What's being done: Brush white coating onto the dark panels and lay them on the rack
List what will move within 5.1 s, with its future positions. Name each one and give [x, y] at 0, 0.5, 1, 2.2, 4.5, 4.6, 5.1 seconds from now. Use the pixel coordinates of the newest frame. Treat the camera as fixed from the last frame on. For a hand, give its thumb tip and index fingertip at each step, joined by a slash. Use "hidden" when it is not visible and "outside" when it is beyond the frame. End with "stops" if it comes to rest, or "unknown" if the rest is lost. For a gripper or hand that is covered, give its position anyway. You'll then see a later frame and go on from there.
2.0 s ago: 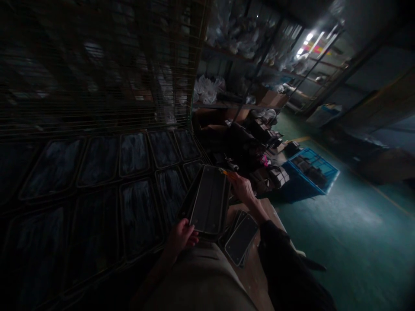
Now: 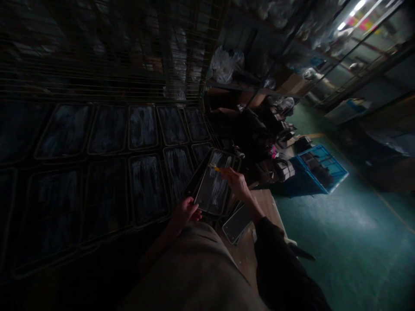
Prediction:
orange-handled brush: [222, 171] [227, 203] [230, 166] [235, 193] hidden hidden hidden
right hand: [224, 175]/[220, 171] [238, 200]/[232, 199] [233, 171]/[229, 168] [246, 191]/[239, 189] unknown

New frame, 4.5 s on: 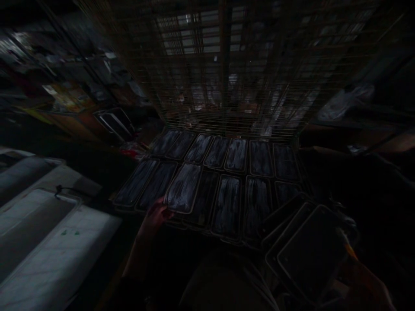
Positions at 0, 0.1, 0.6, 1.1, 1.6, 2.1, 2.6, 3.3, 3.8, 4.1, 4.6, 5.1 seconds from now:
orange-handled brush: hidden hidden hidden [370, 269] [392, 265] [371, 255] [361, 253] [328, 279] [356, 231] [327, 241] [320, 271] [362, 238]
dark rounded rectangular panel: [314, 251] [314, 251] [314, 251] [314, 251] [312, 250] [306, 246] stops

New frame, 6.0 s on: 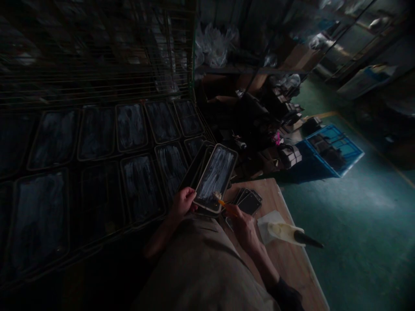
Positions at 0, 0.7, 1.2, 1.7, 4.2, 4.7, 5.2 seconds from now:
orange-handled brush: [222, 203] [220, 201] [239, 176] [242, 166] hidden hidden [261, 188]
dark rounded rectangular panel: [216, 178] [216, 178] [215, 178] [215, 178] [89, 200] [95, 203] [95, 203]
left hand: [197, 193]/[195, 194] [197, 193]/[196, 195] [199, 193]/[196, 193] [199, 193]/[197, 193] [34, 240]/[49, 239] [60, 244]/[63, 246] unknown
right hand: [230, 215]/[224, 210] [233, 204]/[228, 202] [250, 181]/[245, 178] [249, 169]/[245, 166] unknown

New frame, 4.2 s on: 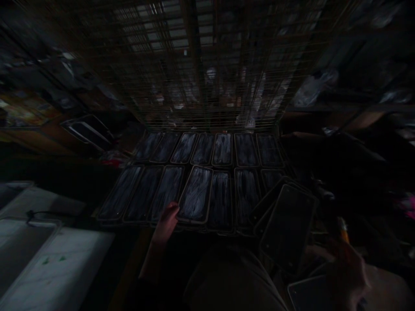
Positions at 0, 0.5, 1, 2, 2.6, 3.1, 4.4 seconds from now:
orange-handled brush: hidden hidden [389, 279] outside outside outside outside
dark rounded rectangular panel: [289, 226] [289, 226] [289, 226] [289, 226] [289, 226] [289, 226] [282, 218]
left hand: [178, 206]/[180, 209] [178, 215]/[176, 217] unknown

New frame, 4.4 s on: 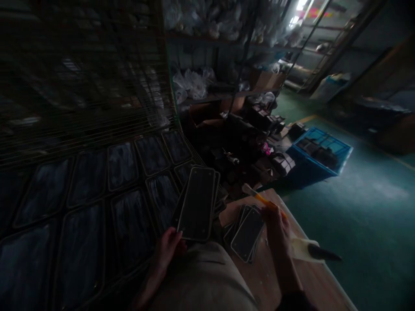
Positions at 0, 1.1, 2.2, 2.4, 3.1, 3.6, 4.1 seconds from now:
orange-handled brush: [260, 198] [203, 224] [192, 205] [188, 230] [204, 187] [204, 182] [198, 238]
left hand: [184, 230]/[180, 234] [178, 230]/[175, 233] [176, 230]/[175, 233] stops
right hand: [277, 209]/[270, 204] [213, 232]/[207, 226] [197, 210]/[192, 205] [199, 232]/[194, 229] [209, 192]/[206, 188] [207, 186]/[203, 183] [210, 241]/[203, 237]

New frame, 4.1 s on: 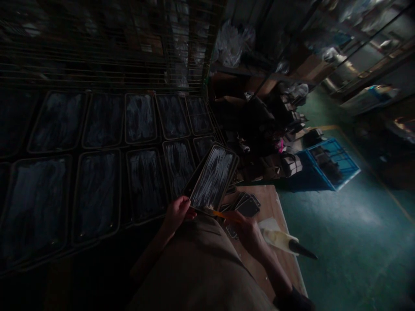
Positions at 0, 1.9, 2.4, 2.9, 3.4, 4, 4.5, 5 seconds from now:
orange-handled brush: [219, 214] [238, 177] [236, 177] [239, 174] [238, 167] [221, 198] [229, 157] [211, 201]
dark rounded rectangular panel: [213, 180] [146, 182] stops
left hand: [192, 201]/[190, 202] [129, 219]/[125, 219] unknown
right hand: [232, 221]/[224, 215] [246, 190]/[248, 179] [246, 190]/[246, 182] [247, 184]/[245, 176] [241, 176]/[237, 171] [232, 198]/[224, 198] [233, 165]/[229, 160] [224, 201]/[218, 199]

